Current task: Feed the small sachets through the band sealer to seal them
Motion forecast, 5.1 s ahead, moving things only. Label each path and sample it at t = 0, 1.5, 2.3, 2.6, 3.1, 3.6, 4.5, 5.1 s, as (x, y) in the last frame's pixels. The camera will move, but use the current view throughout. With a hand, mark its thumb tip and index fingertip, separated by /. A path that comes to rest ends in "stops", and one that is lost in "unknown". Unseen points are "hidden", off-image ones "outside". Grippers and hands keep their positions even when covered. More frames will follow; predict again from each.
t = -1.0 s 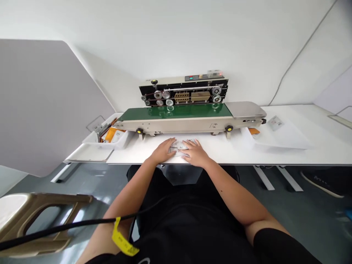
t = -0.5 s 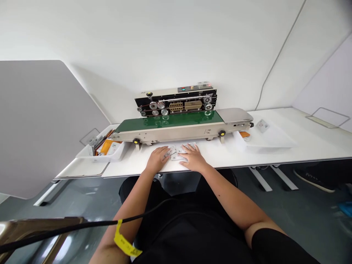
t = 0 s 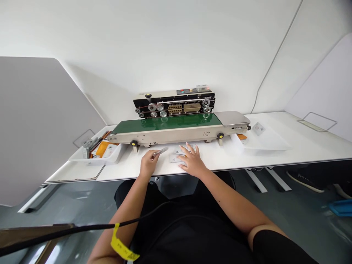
white sachet: (162, 151) (205, 109) (179, 115) (179, 115) (179, 115) (179, 115) (179, 115) hidden
white sachet: (175, 158) (175, 158) (173, 159) (171, 157) (173, 153) (172, 152) (173, 154) (184, 137)
left hand: (158, 154)/(160, 152) (169, 161)/(169, 152) (173, 160)/(174, 152) (175, 160)/(174, 151) (173, 159)/(169, 149) (173, 160)/(167, 148) (170, 156)/(167, 151) (168, 155)/(165, 150)
right hand: (180, 165)/(178, 159) (209, 109)/(211, 109) (176, 163)/(172, 155) (177, 162)/(172, 154) (178, 161)/(178, 151) (178, 149)/(174, 146) (179, 153)/(176, 149) (190, 134)/(188, 129)

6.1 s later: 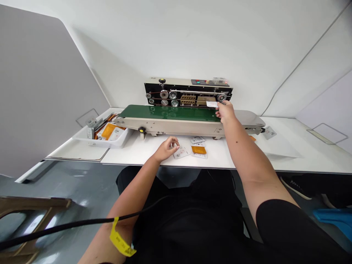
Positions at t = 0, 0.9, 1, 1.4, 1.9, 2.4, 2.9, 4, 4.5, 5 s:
white sachet: (212, 104) (186, 103) (186, 103) (186, 103) (186, 103) (186, 103) (186, 103) hidden hidden hidden
white sachet: (180, 153) (179, 147) (182, 146) (185, 151) (236, 99) (211, 105) (195, 110) (157, 112) (176, 127) hidden
left hand: (179, 147)/(178, 142) (180, 146)/(178, 140) (177, 143)/(176, 140) (179, 145)/(175, 144) (177, 142)/(175, 141) (177, 143)/(176, 142) (184, 156)/(187, 145) (182, 153)/(185, 147) stops
right hand: (217, 104)/(220, 101) (185, 144)/(181, 141) (187, 140)/(184, 140) (188, 145)/(186, 146) (238, 103)/(237, 100) (214, 108)/(215, 105) (205, 118)/(202, 110) (153, 122)/(156, 113) (177, 123)/(173, 121) unknown

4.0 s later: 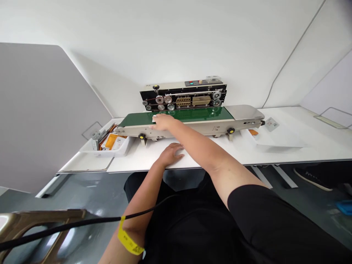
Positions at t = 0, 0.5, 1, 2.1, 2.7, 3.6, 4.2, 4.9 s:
white sachet: (155, 118) (174, 130) hidden (192, 105) (192, 105) (192, 105) (192, 105) hidden
white sachet: (198, 141) (198, 141) (198, 141) (184, 148) (180, 146) (199, 119) (211, 102) (153, 107)
left hand: (183, 155)/(186, 148) (183, 156)/(185, 149) (183, 155)/(185, 149) (184, 154)/(184, 141) (175, 145)/(177, 146) (175, 147)/(172, 142) (175, 147)/(173, 143) (177, 148)/(177, 144)
right hand: (152, 128)/(154, 119) (174, 127)/(170, 124) unknown

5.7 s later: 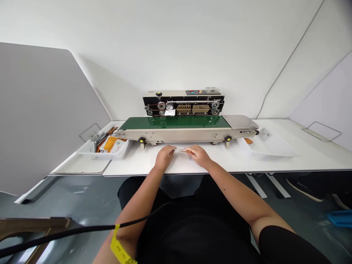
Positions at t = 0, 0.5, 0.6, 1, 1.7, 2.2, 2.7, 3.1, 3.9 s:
orange sachet: (181, 150) (185, 159) (185, 160) (186, 158) (227, 100) (216, 112) (193, 113) stops
white sachet: (179, 148) (179, 148) (179, 148) (179, 148) (179, 148) (179, 148) (179, 148) (180, 152) (172, 172)
left hand: (173, 151)/(177, 149) (181, 159)/(183, 149) (180, 158)/(183, 153) (180, 156)/(179, 153) (178, 154)/(177, 150) (177, 154)/(177, 150) (177, 154)/(178, 150) (177, 153)/(178, 151) (170, 149)/(171, 147)
right hand: (188, 153)/(184, 149) (183, 158)/(183, 158) (182, 158)/(183, 158) (184, 154)/(186, 155) (236, 102)/(237, 102) (224, 112)/(226, 110) (216, 111)/(217, 107) (183, 158)/(180, 152) (175, 176)/(169, 170)

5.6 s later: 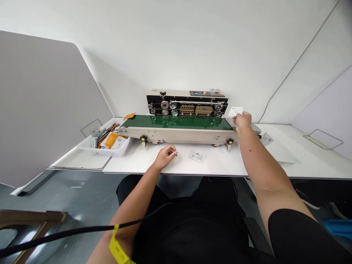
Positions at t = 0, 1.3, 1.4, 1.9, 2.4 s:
white sachet: (235, 111) (191, 113) stops
white sachet: (197, 157) (180, 165) (182, 170) (188, 163) (221, 112)
left hand: (178, 152)/(175, 152) (182, 158)/(182, 153) (182, 159)/(183, 153) (182, 159)/(181, 158) (180, 155)/(179, 154)
right hand: (236, 113)/(235, 112) (184, 177)/(180, 161) (185, 174)/(180, 166) (189, 161)/(189, 161) (223, 117)/(222, 116)

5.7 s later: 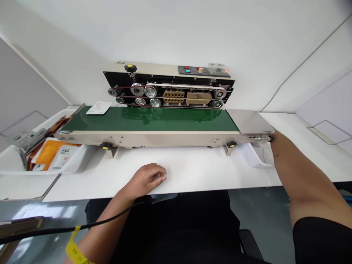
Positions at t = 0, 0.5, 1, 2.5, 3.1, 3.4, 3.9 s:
bunch of white sachets: hidden (267, 153) (267, 153) (262, 153) (271, 155) (285, 150) (276, 169)
left hand: (164, 177)/(165, 176) (164, 175)/(165, 176) (183, 188)/(185, 186) (252, 173)/(265, 161) (252, 173)/(265, 160) (253, 174)/(266, 160) (254, 179)/(244, 145)

